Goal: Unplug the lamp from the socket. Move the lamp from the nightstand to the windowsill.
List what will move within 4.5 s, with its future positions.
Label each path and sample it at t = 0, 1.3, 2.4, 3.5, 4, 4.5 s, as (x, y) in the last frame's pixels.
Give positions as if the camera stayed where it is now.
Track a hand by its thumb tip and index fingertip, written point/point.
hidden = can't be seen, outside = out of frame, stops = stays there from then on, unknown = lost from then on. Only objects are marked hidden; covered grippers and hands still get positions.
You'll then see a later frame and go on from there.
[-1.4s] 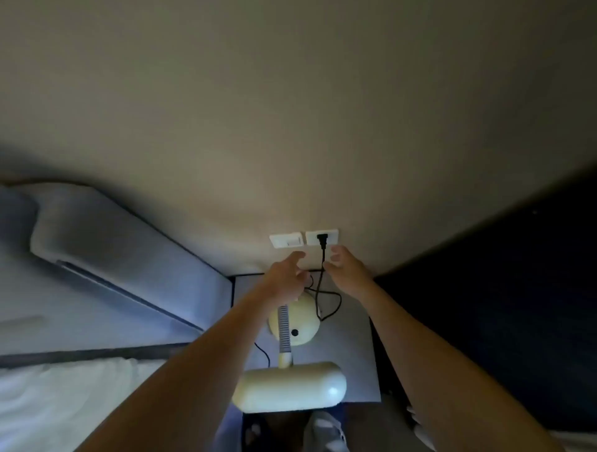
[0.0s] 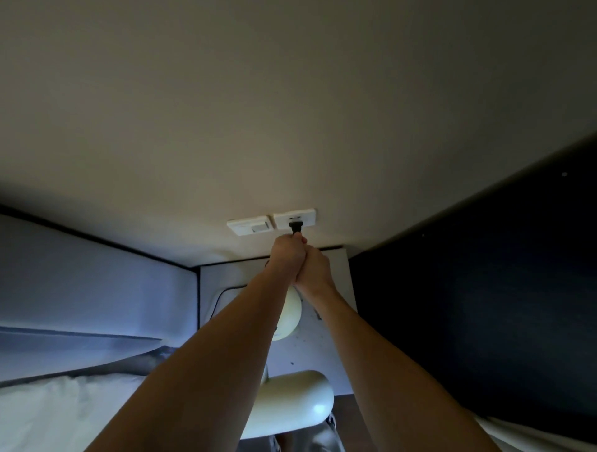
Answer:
cream gooseneck desk lamp: (278, 382) (278, 382) (278, 382) (258, 360) (279, 349) outside
black power plug with cord: (296, 226) outside (102, 351) (209, 296) (233, 297) outside
left hand: (296, 239)/(306, 246) outside (100, 392)/(113, 381) (218, 309)/(222, 297) (229, 328)/(241, 279) outside
right hand: (292, 263)/(291, 259) (538, 401)/(535, 409) (385, 409)/(372, 403) (241, 319)/(260, 311) (262, 351)/(280, 362) outside

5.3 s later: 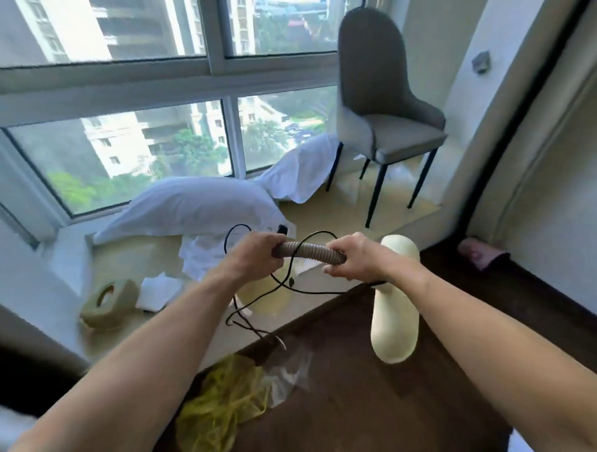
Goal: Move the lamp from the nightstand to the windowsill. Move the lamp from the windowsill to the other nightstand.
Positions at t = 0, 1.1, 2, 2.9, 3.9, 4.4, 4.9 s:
cream gooseneck desk lamp: (322, 254) outside outside hidden hidden hidden hidden
black power plug with cord: (282, 230) outside outside hidden hidden hidden hidden
left hand: (277, 258)/(280, 256) outside outside outside unknown
right hand: (326, 270)/(336, 267) outside outside unknown

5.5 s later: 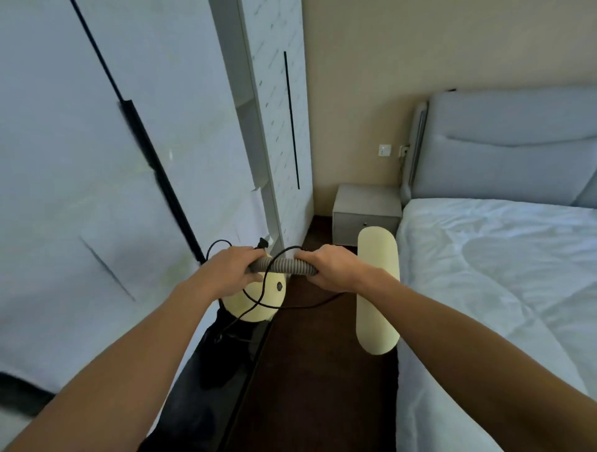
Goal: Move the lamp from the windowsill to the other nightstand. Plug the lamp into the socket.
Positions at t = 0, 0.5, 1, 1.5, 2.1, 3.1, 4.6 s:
cream gooseneck desk lamp: (300, 267) (348, 164) (382, 142) (380, 136) (377, 147) (378, 172) (372, 174)
black power plug with cord: (262, 244) (329, 153) (369, 134) (373, 130) (370, 140) (365, 159) (341, 113)
left hand: (263, 280)/(262, 270) (325, 176)/(331, 166) (364, 148)/(366, 143) (366, 140)/(371, 136) (368, 145)/(373, 144) (364, 161)/(368, 162) (339, 121)/(344, 119)
right hand: (308, 271)/(293, 256) (350, 177)/(343, 165) (382, 152)/(381, 147) (378, 142)/(378, 141) (377, 147)/(377, 148) (374, 166)/(377, 169) (350, 100)/(345, 98)

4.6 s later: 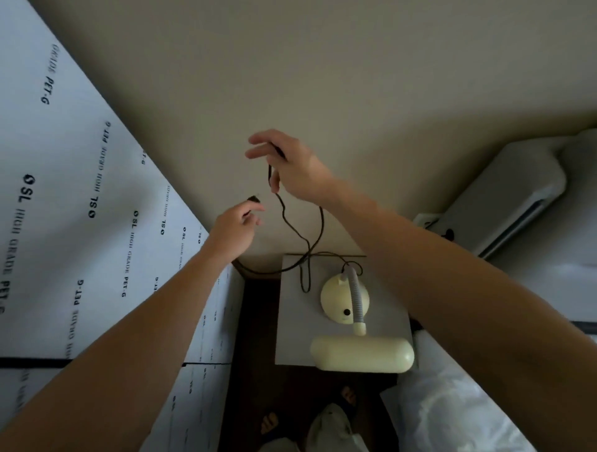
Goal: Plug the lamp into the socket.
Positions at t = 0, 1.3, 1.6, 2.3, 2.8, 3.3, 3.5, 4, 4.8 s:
black power plug with cord: (253, 201) (338, 131) (410, 143) (384, 182) (292, 102) (325, 133) (344, 161) (391, 199) (374, 230)
left hand: (250, 214)/(266, 209) (336, 157)/(359, 154) (409, 153)/(429, 139) (398, 186)/(399, 175) (298, 114)/(304, 92) (315, 142)/(324, 123) (342, 173)/(351, 163) (389, 205)/(389, 201) (368, 236)/(372, 235)
right hand: (278, 157)/(259, 146) (438, 166)/(431, 165) (435, 165)/(418, 159) (405, 222)/(404, 222) (397, 188)/(389, 190) (291, 228)/(277, 222) (336, 188)/(327, 191) (392, 213)/(383, 216) (373, 235)/(367, 240)

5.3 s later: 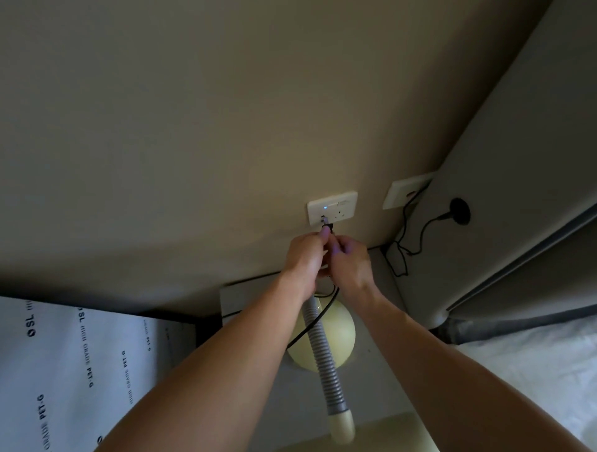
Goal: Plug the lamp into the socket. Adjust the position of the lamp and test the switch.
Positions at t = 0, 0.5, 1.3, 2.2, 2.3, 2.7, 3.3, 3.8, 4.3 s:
cream gooseneck desk lamp: (331, 387) (331, 387) (331, 387) (331, 387) (331, 387) (331, 387) (329, 425) (317, 420) (304, 384)
left hand: (329, 233)/(338, 239) (329, 234)/(340, 237) (324, 226)/(342, 231) (302, 323)/(302, 299) (299, 343)/(295, 312) (285, 417)/(290, 399) (329, 392)/(318, 369) (335, 398)/(324, 367) (336, 403)/(327, 370)
right hand: (328, 240)/(316, 246) (330, 240)/(318, 244) (325, 229)/(316, 238) (337, 302)/(340, 288) (353, 319)/(347, 311) (339, 387)/(323, 386) outside outside outside

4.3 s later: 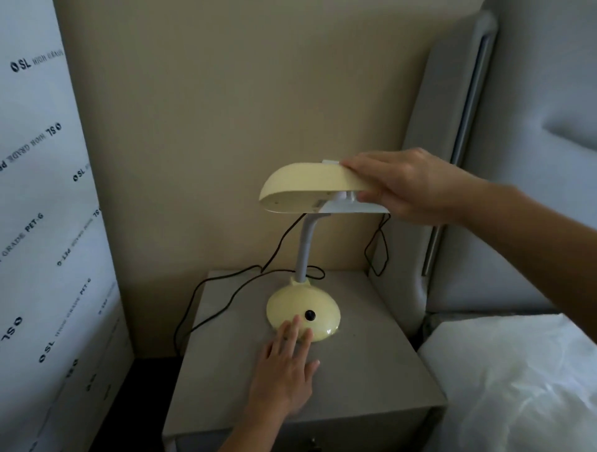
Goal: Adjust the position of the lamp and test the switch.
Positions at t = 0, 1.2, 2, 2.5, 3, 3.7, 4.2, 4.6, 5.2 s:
left hand: (318, 359)/(311, 326) (311, 370)/(309, 344) (317, 352)/(325, 327) (311, 355)/(311, 318) (312, 359)/(310, 318) (311, 383)/(310, 349) (312, 378)/(312, 350) (319, 374)/(318, 345) (325, 375)/(321, 336)
right hand: (358, 195)/(343, 160) (301, 330)/(307, 308) (299, 336)/(309, 308) (298, 335)/(308, 308) (298, 334)/(307, 308) (302, 329)/(307, 312) (309, 329)/(307, 311) (311, 327)/(307, 308) (311, 334)/(308, 307)

